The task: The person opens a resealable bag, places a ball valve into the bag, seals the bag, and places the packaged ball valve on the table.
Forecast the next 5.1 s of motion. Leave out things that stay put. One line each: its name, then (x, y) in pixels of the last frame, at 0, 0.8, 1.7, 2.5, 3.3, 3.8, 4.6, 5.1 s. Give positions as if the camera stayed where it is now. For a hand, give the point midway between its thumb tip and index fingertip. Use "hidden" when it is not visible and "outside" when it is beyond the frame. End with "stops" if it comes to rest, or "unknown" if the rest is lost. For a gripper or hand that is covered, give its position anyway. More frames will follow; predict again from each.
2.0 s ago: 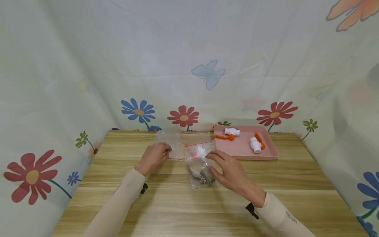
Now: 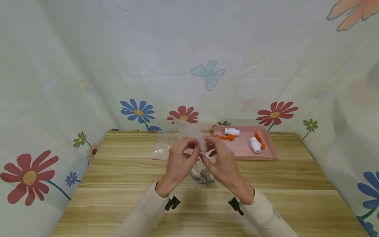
clear resealable bag with red zip line: (191, 135) (198, 143) (197, 156) (191, 159) stops
left hand: (203, 145) (193, 146) (194, 147) (189, 148) (190, 149) stops
right hand: (205, 147) (220, 146) (215, 150) (233, 136) (223, 133) (221, 137) (223, 142) (226, 137)

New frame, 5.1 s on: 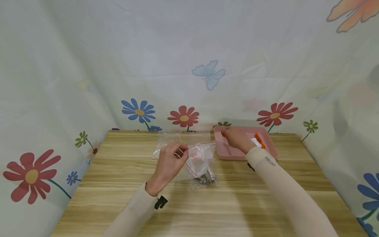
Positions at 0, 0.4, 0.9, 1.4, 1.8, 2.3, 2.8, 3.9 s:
white ball valve with orange handle: (226, 134) (236, 137) (237, 136) (234, 137) (232, 136) (225, 136) (215, 146) (205, 152)
right hand: (226, 137) (237, 136) (241, 133) (241, 133) (240, 133) (239, 136) (234, 147) (216, 155)

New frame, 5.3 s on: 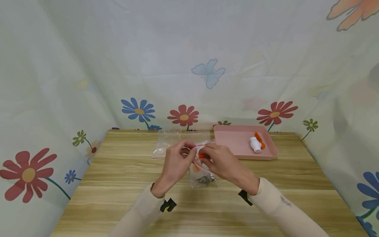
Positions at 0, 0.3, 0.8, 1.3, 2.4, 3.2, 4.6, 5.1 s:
clear resealable bag with red zip line: (198, 163) (198, 164) (198, 162) (194, 156) (198, 156) (202, 160) (200, 164) (201, 163)
white ball valve with orange handle: (200, 161) (197, 171) (196, 169) (190, 162) (201, 167) (204, 173) stops
left hand: (199, 147) (197, 145) (193, 141) (185, 137) (179, 137) (209, 141) (203, 149) (202, 152)
right hand: (203, 157) (201, 156) (205, 153) (209, 154) (214, 139) (212, 144) (208, 147) (210, 147)

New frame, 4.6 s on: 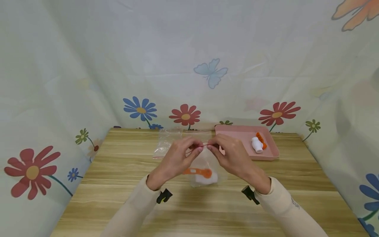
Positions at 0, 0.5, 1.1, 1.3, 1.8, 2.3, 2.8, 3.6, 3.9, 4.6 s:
white ball valve with orange handle: (204, 176) (207, 175) (208, 175) (207, 174) (209, 174) (207, 174) (213, 170) (212, 171) (214, 173) (211, 174)
left hand: (205, 149) (203, 152) (201, 152) (199, 152) (197, 154) (189, 154) (187, 157) (190, 155) (193, 155) (197, 154)
right hand: (210, 147) (211, 147) (213, 146) (214, 146) (215, 146) (218, 145) (223, 143) (223, 143) (222, 142) (218, 145)

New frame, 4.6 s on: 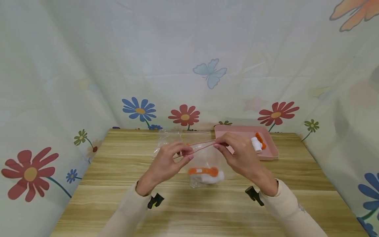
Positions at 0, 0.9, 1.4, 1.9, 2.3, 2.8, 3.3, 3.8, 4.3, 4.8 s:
clear resealable bag with red zip line: (204, 165) (201, 163) (202, 163) (204, 164) (203, 164) (205, 160) (208, 161) (210, 162) (226, 169) (239, 178)
white ball valve with orange handle: (210, 174) (206, 175) (207, 173) (211, 173) (210, 175) (214, 166) (217, 169) (213, 170) (220, 178) (233, 185)
left hand: (196, 155) (199, 152) (203, 150) (207, 150) (207, 151) (196, 153) (188, 154) (194, 152) (212, 159) (226, 169)
right hand: (217, 146) (214, 147) (212, 147) (211, 147) (212, 147) (218, 145) (223, 142) (232, 144) (251, 152) (264, 162)

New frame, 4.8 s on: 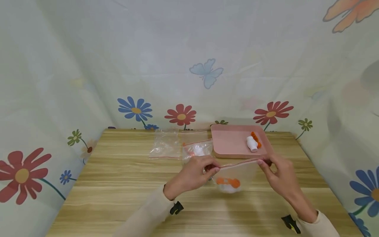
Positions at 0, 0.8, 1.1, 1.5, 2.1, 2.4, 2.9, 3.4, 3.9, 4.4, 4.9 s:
clear resealable bag with red zip line: (235, 177) (230, 169) (229, 166) stops
white ball valve with orange handle: (229, 186) (226, 180) (224, 177) (225, 175) (222, 178) stops
left hand: (222, 168) (216, 152) (215, 148) (211, 147) (203, 144) (197, 142) (185, 145) (174, 147) (170, 149) (172, 153) (171, 153)
right hand: (259, 161) (246, 146) (242, 142) (239, 142) (237, 135) (235, 135) (229, 139) (220, 149) (212, 156) (208, 158) (208, 160)

